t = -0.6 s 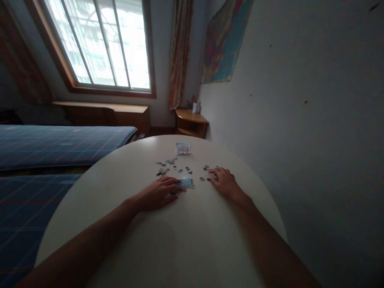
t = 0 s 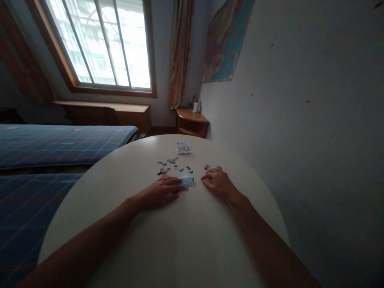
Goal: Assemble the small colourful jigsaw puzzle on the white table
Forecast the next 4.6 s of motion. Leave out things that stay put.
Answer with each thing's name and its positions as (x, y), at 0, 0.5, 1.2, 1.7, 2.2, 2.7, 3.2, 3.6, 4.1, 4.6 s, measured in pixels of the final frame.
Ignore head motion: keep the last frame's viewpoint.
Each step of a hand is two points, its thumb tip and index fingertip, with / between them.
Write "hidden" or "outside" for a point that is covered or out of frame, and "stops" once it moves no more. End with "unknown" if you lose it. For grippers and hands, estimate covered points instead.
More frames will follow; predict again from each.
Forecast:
small pinkish jigsaw piece: (202, 179) (201, 187) (194, 194) (189, 193) (188, 190) stops
right hand: (203, 181)/(202, 179) (200, 189)/(205, 189) (195, 197)/(196, 194) (192, 193)/(188, 192) stops

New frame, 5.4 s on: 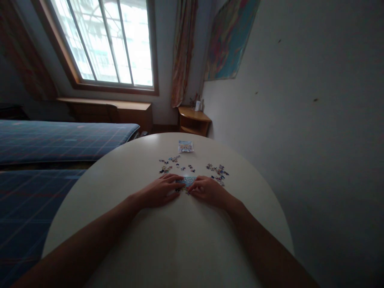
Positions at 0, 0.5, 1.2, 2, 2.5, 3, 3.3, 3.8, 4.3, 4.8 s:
small dark blue jigsaw piece: (190, 166) (190, 166) (190, 166) (190, 166) (190, 166) (197, 173) (206, 178) (205, 183) (189, 189) (187, 189)
small dark purple jigsaw piece: (193, 170) (193, 170) (193, 170) (198, 168) (202, 167) stops
right hand: (192, 192)/(188, 193) (192, 193)/(189, 193) (192, 193)/(190, 193) (193, 178)/(197, 168) (187, 179)/(190, 167) (197, 173)/(198, 170) (208, 180)/(206, 181) (207, 184)/(205, 183) (190, 190)/(188, 187) (188, 189)/(187, 185)

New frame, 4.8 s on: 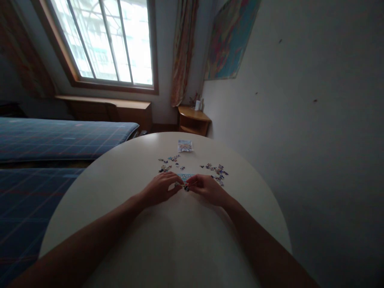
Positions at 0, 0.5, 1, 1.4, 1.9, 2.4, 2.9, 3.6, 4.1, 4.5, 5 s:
small dark blue jigsaw piece: (187, 188) (187, 186) (185, 179) stops
right hand: (188, 189)/(186, 184) (188, 185)/(187, 179) (187, 186)/(186, 176) (186, 187)/(186, 180) (188, 183)/(186, 177) (186, 184)/(185, 178) (187, 184)/(187, 175) (187, 186)/(187, 177) (186, 187)/(187, 181) stops

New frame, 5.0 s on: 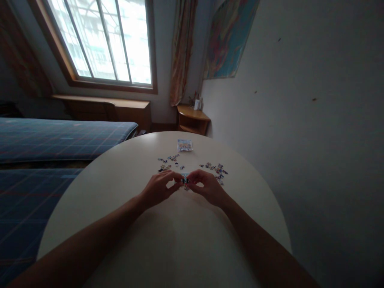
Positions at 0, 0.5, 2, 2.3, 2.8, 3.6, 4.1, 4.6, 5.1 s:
small dark blue jigsaw piece: (185, 181) (186, 183) (188, 187) (188, 190) (187, 191) stops
left hand: (181, 183)/(182, 180) (183, 186)/(182, 185) (181, 191)/(185, 184) (180, 192)/(187, 185) (180, 193)/(187, 186) (181, 194)/(185, 194) (180, 195)/(185, 194) (181, 198)/(188, 196) (178, 189)/(182, 190)
right hand: (186, 186)/(187, 180) (186, 183)/(184, 179) (190, 186)/(188, 186) (191, 189)/(187, 189) (190, 189)/(187, 189) (192, 191)/(188, 192) (191, 193)/(189, 192) stops

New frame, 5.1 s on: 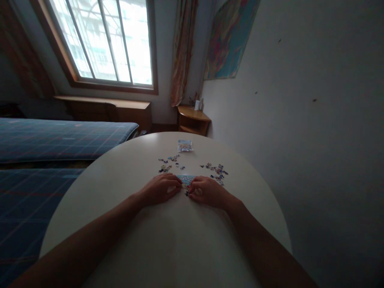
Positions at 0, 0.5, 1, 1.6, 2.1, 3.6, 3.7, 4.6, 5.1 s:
small yellowish jigsaw piece: hidden hidden hidden hidden hidden (152, 171) (159, 170) (187, 183) (188, 182)
left hand: (178, 189)/(182, 190) (166, 174)/(167, 173) (158, 169)/(160, 168) (162, 170)/(164, 170) (159, 169)/(161, 163) (150, 172)/(152, 171) (159, 172)/(160, 173) (186, 181)/(184, 183) (186, 180)/(186, 181)
right hand: (191, 196)/(190, 195) (191, 196)/(191, 195) (191, 196)/(191, 195) (191, 196)/(190, 195) (191, 196)/(190, 195) (193, 189)/(193, 188) (196, 183)/(196, 182) (191, 180)/(192, 184) (191, 181)/(191, 183)

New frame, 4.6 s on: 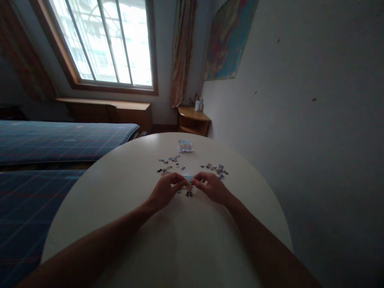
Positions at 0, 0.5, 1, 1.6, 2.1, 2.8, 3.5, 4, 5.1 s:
small yellowish jigsaw piece: (188, 183) (189, 183) (190, 185) (190, 184) (198, 184) (195, 187) stops
left hand: (187, 181)/(185, 184) (186, 181)/(187, 182) (188, 184)/(187, 182) (186, 184)/(187, 183) (185, 194)/(192, 189) (185, 195)/(192, 191) stops
right hand: (192, 181)/(192, 185) (192, 181)/(192, 184) (191, 184)/(192, 188) (191, 187)/(192, 184) (199, 186)/(199, 183) (195, 189)/(196, 186) (196, 189)/(194, 185) (195, 188)/(192, 187) (229, 171)/(224, 170)

